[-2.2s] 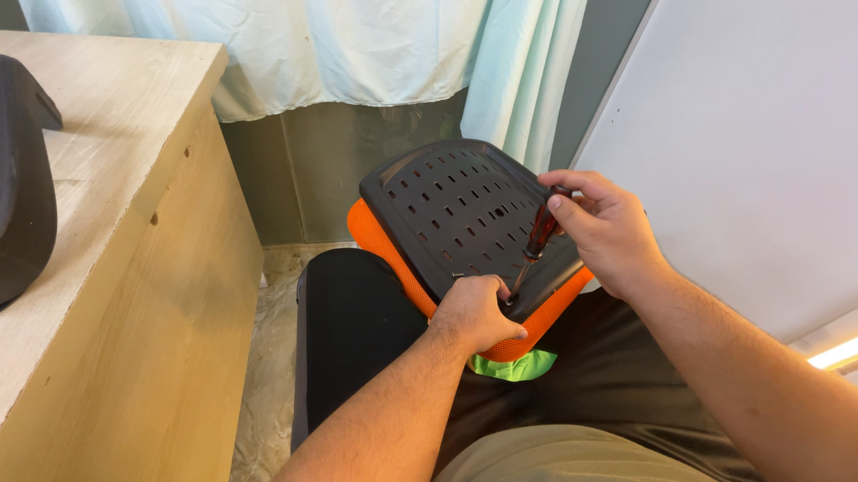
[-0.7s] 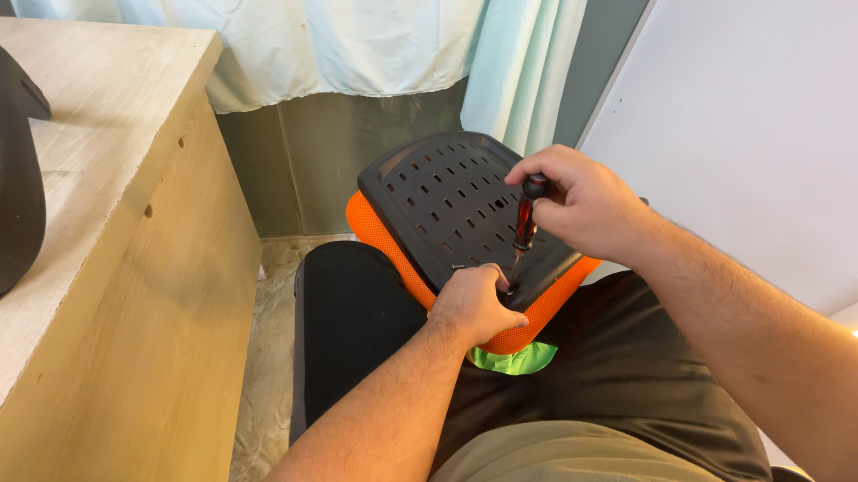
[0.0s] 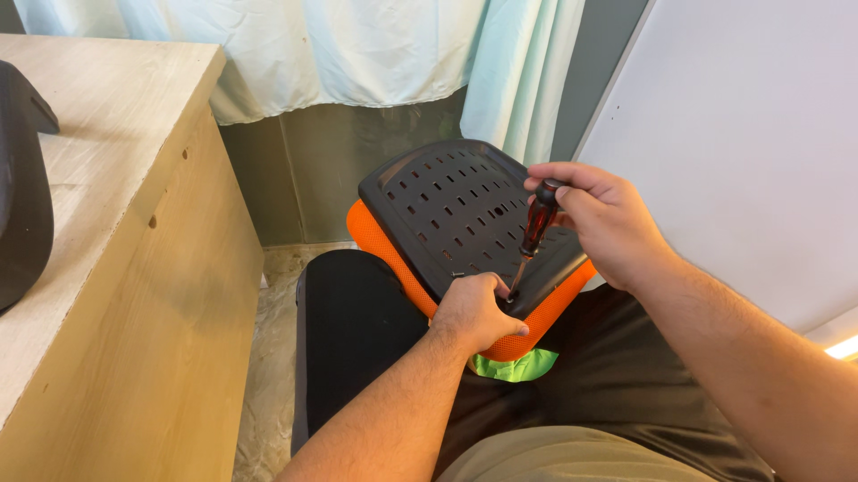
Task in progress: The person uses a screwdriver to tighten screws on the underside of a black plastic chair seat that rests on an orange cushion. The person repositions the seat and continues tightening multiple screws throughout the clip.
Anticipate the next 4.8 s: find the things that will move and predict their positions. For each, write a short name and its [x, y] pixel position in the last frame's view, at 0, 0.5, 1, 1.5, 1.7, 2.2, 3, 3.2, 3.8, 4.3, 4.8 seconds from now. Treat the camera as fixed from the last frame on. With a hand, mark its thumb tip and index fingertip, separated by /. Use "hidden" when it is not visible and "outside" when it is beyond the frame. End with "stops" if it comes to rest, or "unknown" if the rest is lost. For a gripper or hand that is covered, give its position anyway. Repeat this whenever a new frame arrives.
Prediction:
right hand: [560, 189]/[533, 174] [549, 192]/[535, 180] [560, 188]/[533, 173] [556, 207]/[526, 174] [542, 216]/[533, 189] [558, 207]/[543, 182] [542, 201]/[532, 187] [549, 194]/[530, 174] [567, 187]/[543, 167] [553, 193]/[538, 180] [557, 185]/[539, 171]

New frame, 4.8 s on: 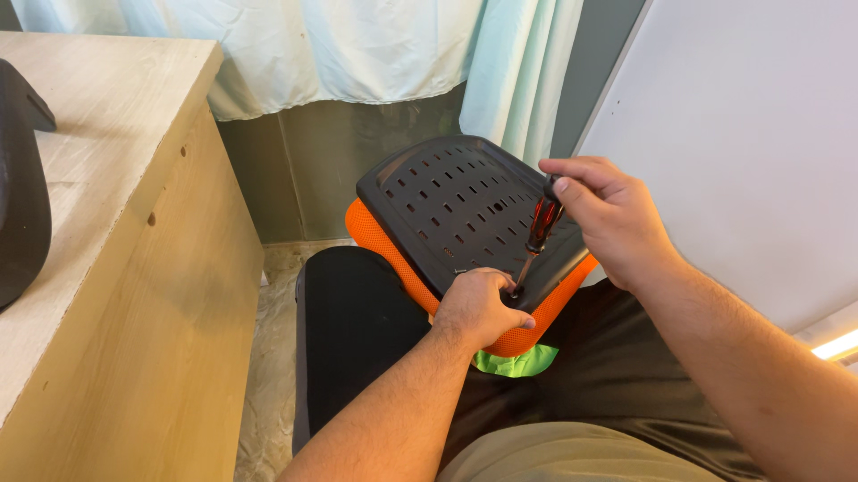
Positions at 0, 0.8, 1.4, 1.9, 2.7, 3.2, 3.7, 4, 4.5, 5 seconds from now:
left hand: [534, 328]/[513, 287] [533, 327]/[512, 282] [531, 331]/[513, 290] [532, 331]/[511, 289] [528, 320]/[507, 286] [528, 324]/[507, 294] [529, 326]/[508, 296] [531, 323]/[508, 283] [519, 294]/[517, 289] [518, 293]/[517, 292]
right hand: [561, 179]/[543, 165] [563, 182]/[542, 169] [564, 186]/[548, 170] [569, 185]/[555, 170] [583, 183]/[562, 163] [588, 188]/[563, 167] [581, 184]/[558, 163] [581, 184]/[554, 164] [569, 179]/[552, 157] [562, 185]/[550, 162]

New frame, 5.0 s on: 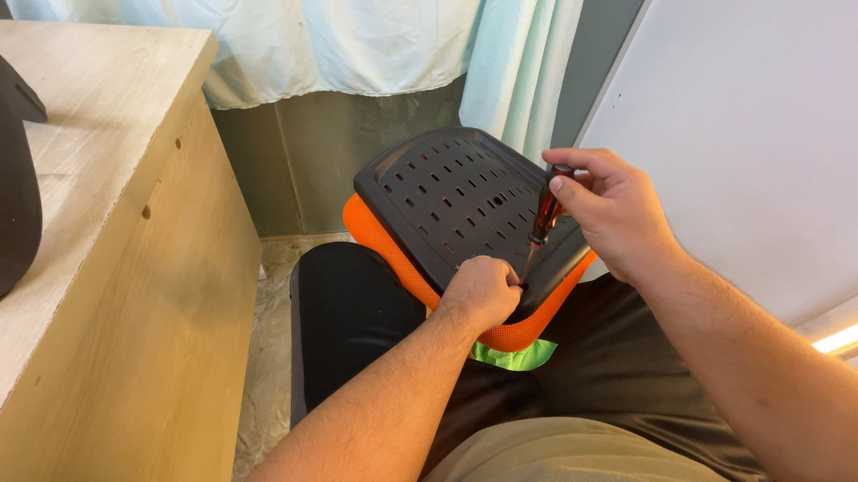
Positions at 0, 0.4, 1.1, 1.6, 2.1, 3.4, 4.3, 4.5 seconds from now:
left hand: [515, 289]/[514, 287] [518, 276]/[519, 258] [565, 236]/[549, 215] [561, 236]/[546, 215] [555, 239]/[545, 218] [515, 292]/[512, 285] [521, 294]/[512, 286] [535, 321]/[510, 282]
right hand: [559, 179]/[547, 157] [579, 174]/[556, 154] [576, 175]/[560, 153] [581, 175]/[559, 154] [581, 174]/[561, 155] [577, 188]/[556, 166] [562, 184]/[556, 161] [569, 176]/[552, 154]

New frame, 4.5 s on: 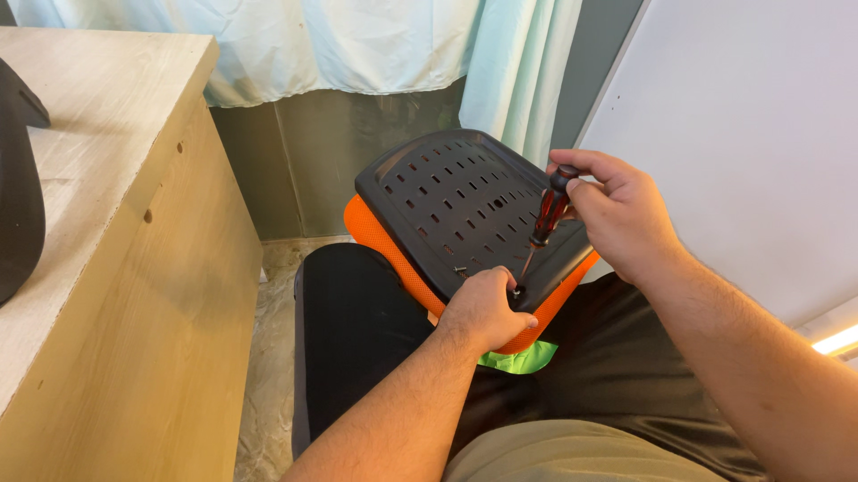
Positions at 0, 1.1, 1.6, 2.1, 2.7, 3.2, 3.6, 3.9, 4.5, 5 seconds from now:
left hand: [536, 323]/[511, 285] [537, 328]/[516, 275] [536, 328]/[510, 298] [538, 327]/[517, 284] [537, 329]/[516, 288] [541, 328]/[519, 286] [520, 293]/[518, 287] [523, 292]/[517, 287] [522, 293]/[513, 289] [512, 288]/[511, 282]
right hand: [569, 178]/[551, 157] [554, 191]/[547, 163] [570, 179]/[550, 153] [560, 188]/[553, 166] [565, 185]/[557, 161] [557, 184]/[550, 163] [564, 188]/[549, 158] [555, 185]/[549, 160] [567, 177]/[546, 158] [561, 185]/[557, 166]

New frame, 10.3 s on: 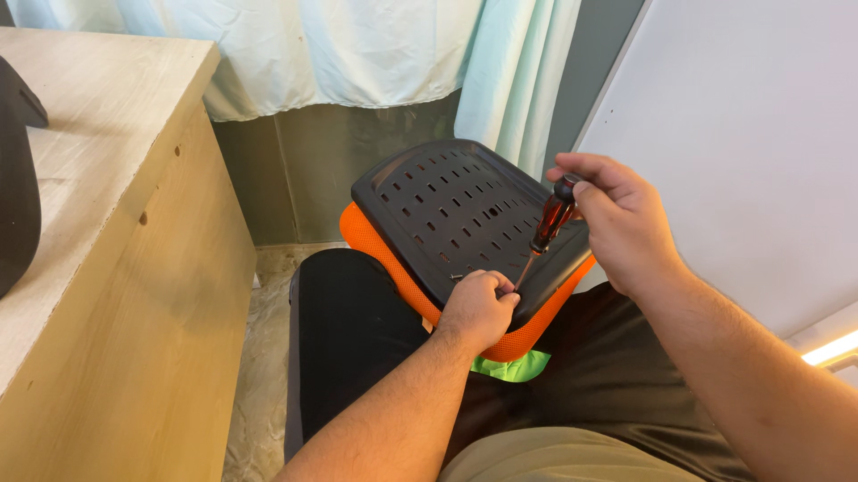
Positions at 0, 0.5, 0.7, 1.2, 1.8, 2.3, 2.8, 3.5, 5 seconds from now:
left hand: [514, 298]/[508, 294] [516, 298]/[516, 294] [537, 283]/[528, 262] [557, 239]/[554, 228] [560, 237]/[556, 219] [551, 230]/[553, 222] [555, 237]/[552, 227] [558, 248]/[542, 231] [552, 239]/[549, 229]
right hand: [579, 185]/[559, 163] [558, 198]/[537, 175] [553, 201]/[540, 181] [583, 187]/[554, 185] [585, 181]/[555, 182] [586, 185]/[555, 178] [586, 184]/[557, 179] [574, 185]/[561, 180] [586, 192]/[557, 187]

